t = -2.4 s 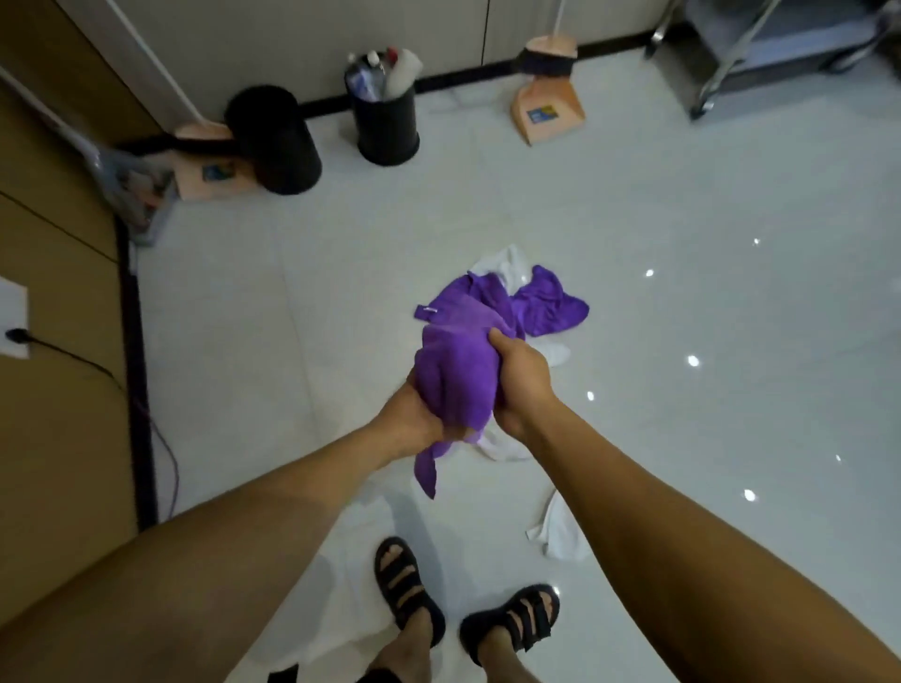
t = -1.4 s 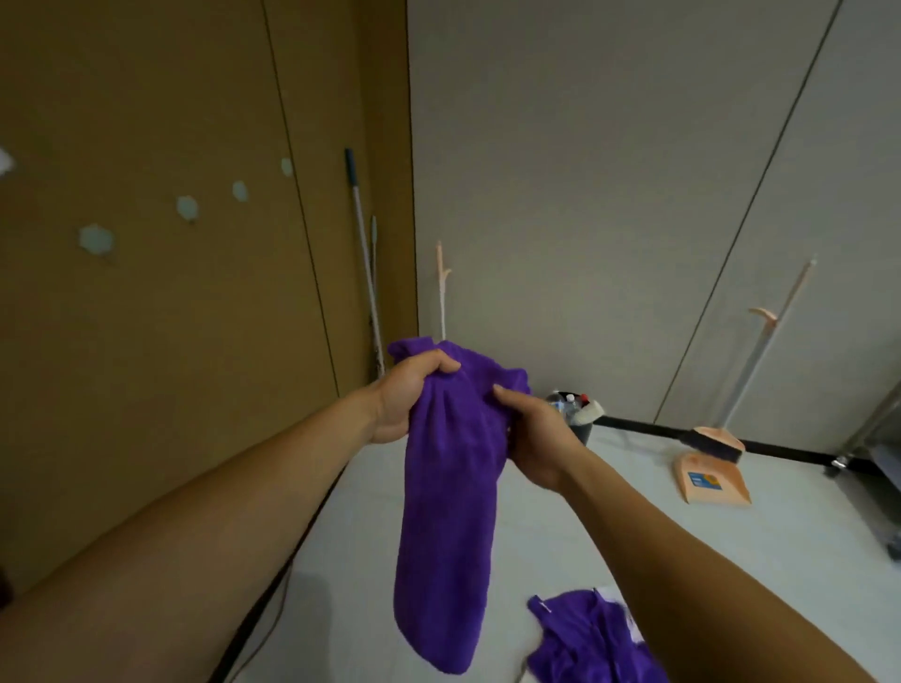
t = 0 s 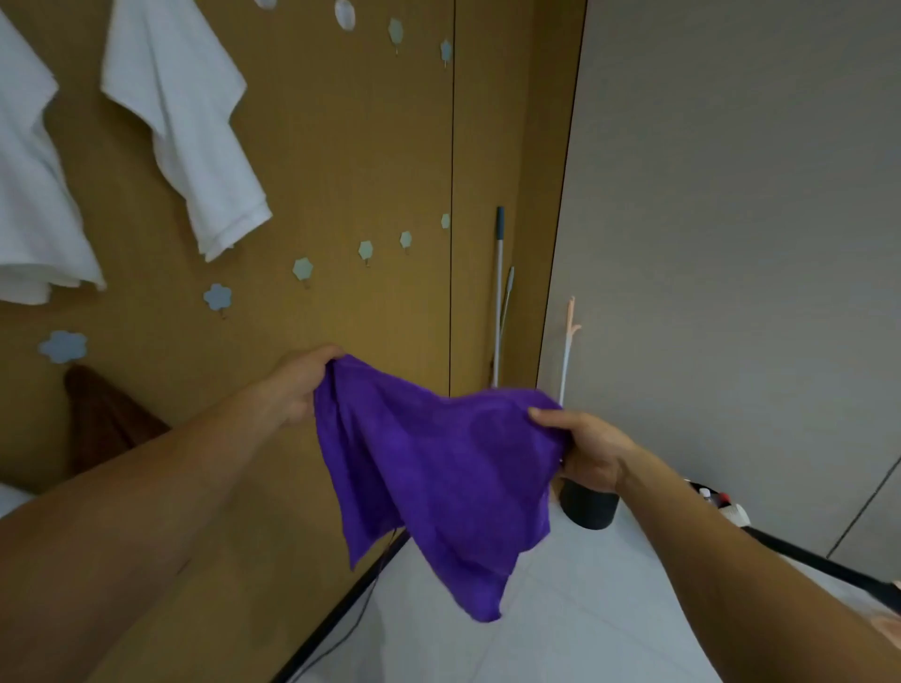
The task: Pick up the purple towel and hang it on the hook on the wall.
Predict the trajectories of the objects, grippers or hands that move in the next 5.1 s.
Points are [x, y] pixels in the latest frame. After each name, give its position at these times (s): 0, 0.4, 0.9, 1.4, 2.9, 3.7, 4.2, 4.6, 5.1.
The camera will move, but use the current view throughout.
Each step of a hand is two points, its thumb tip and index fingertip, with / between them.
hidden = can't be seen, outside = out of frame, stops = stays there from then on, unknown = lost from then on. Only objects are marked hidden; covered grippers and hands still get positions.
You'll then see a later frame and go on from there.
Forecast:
purple towel: [443, 472] [417, 474] [422, 477] [407, 476] [235, 407] [250, 398] [248, 352] [252, 368] [266, 370]
left hand: [347, 359]/[357, 367] [321, 373]/[324, 379] [303, 386]/[303, 390] [274, 414]/[286, 400] [101, 359]/[94, 348] [191, 328]/[199, 327] [188, 303]/[189, 330] [200, 337]/[198, 360] [223, 345]/[213, 324]
right hand: [525, 413]/[518, 416] [547, 381]/[538, 391] [515, 399]/[517, 402] [477, 415]/[482, 399] [337, 309]/[340, 308] [276, 320]/[293, 329] [240, 295]/[248, 299] [239, 317]/[250, 325] [242, 326]/[229, 320]

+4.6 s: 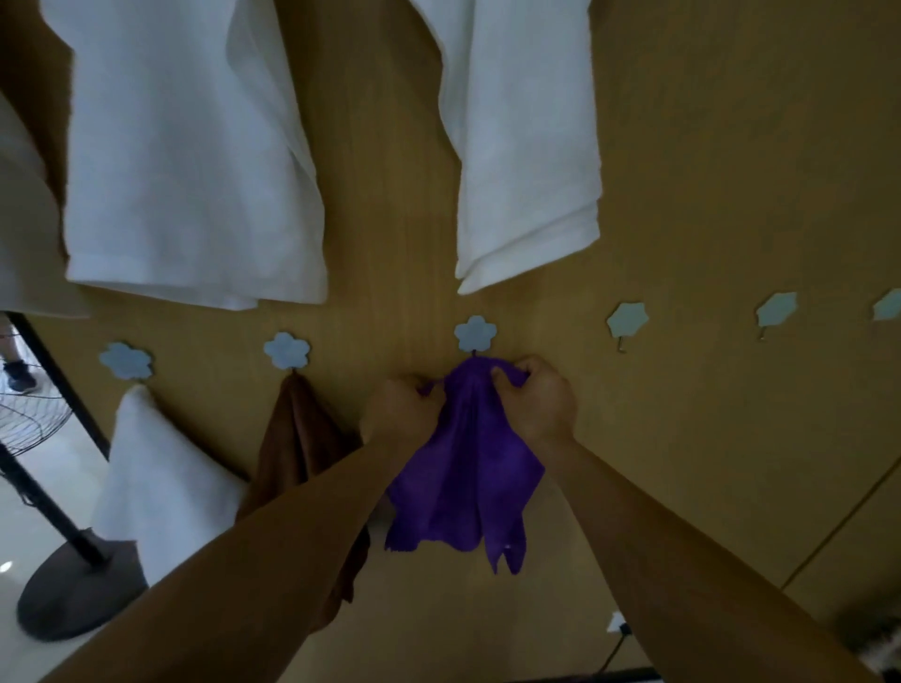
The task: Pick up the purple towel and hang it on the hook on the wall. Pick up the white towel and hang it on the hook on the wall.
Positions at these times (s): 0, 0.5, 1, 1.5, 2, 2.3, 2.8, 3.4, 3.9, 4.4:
purple towel: [467, 465] [479, 484] [477, 482] [471, 463] [481, 471] stops
left hand: [437, 377]/[423, 405] [456, 400]/[457, 366] [470, 438]/[473, 416] [460, 500]/[441, 468] [435, 670]/[449, 599] outside unknown
right hand: [496, 364]/[508, 377] [492, 382]/[481, 364] [478, 427]/[479, 389] [487, 506]/[495, 466] [502, 682]/[556, 640] outside unknown

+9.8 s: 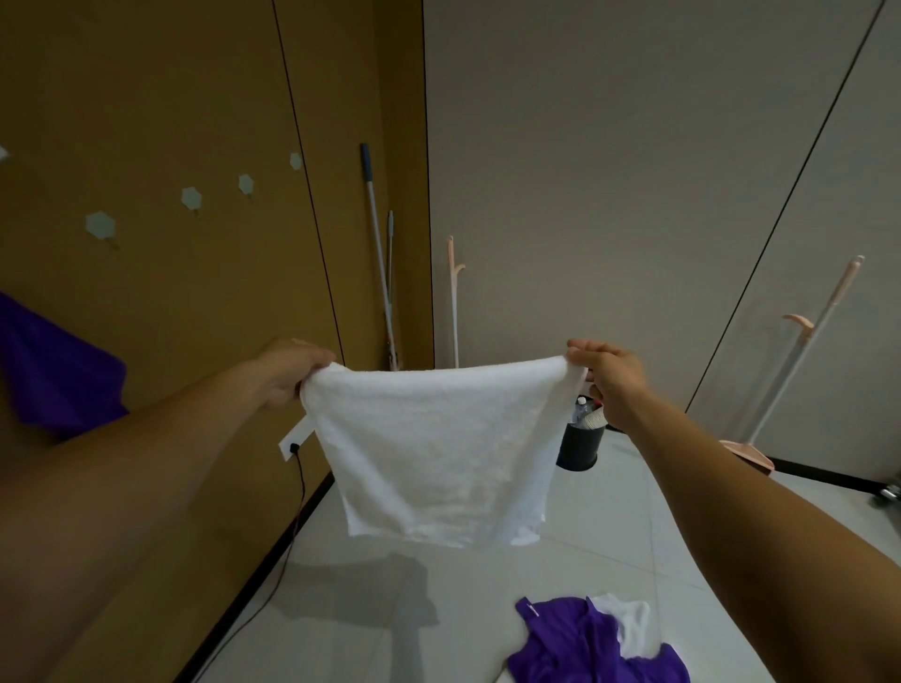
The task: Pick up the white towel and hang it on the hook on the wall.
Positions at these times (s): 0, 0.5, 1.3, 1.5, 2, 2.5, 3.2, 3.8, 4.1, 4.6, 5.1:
white towel: [443, 451] [419, 457] [315, 396] [282, 350] [209, 318] [205, 244] [98, 111] [12, 24] [7, 25] [33, 37] [41, 67]
left hand: [330, 364]/[336, 363] [341, 395]/[337, 389] [214, 332]/[195, 345] [181, 294]/[167, 301] [83, 229]/[97, 221] [142, 148]/[133, 155] outside outside outside outside outside
right hand: [565, 354]/[566, 344] [539, 357]/[544, 344] [390, 305]/[409, 309] [345, 264]/[357, 276] [287, 217]/[277, 220] [195, 145]/[204, 149] outside outside outside outside outside

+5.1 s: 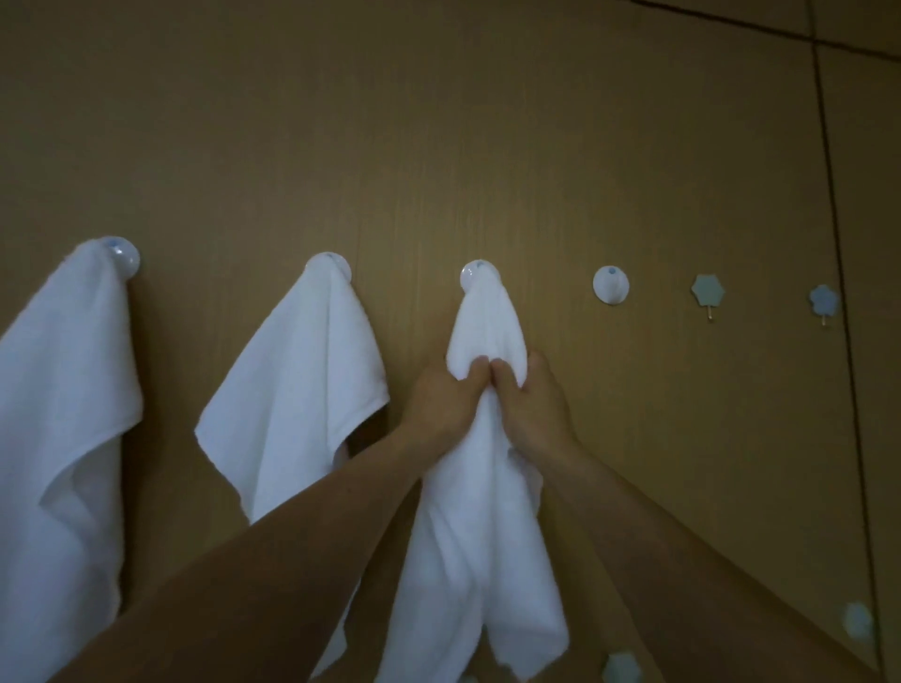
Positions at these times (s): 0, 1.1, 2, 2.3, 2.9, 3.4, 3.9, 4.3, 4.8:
white towel: [479, 486] [433, 603] stops
left hand: [483, 351]/[474, 355] outside unknown
right hand: [494, 356]/[502, 364] outside unknown

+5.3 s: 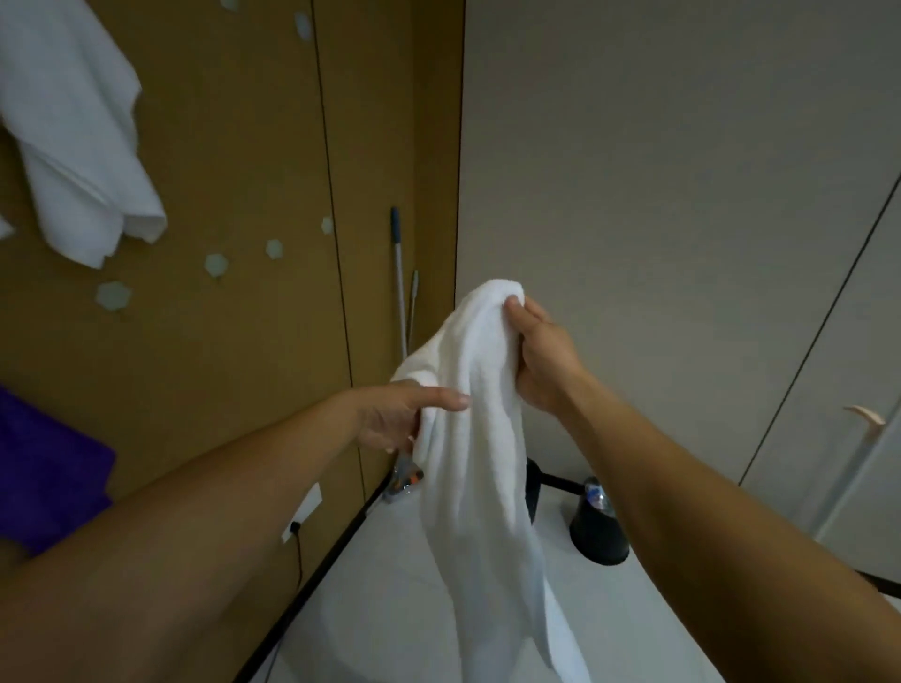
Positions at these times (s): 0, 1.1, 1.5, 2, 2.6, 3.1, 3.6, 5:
white towel: [479, 465] [483, 467] [496, 479] [505, 471] [470, 509] [440, 492] [434, 488] [428, 532]
left hand: [469, 406]/[474, 404] [409, 369]/[422, 381] [406, 396]/[414, 405] [384, 416]/[391, 421] [359, 391]/[368, 389] [340, 372]/[336, 377] [320, 364]/[318, 369] [343, 450]/[337, 437]
right hand: [507, 301]/[496, 297] [576, 326]/[558, 340] [601, 326]/[581, 332] [624, 345]/[615, 351] [585, 398]/[584, 413] [568, 412]/[588, 428] [560, 390]/[560, 383] [535, 443]/[540, 422]

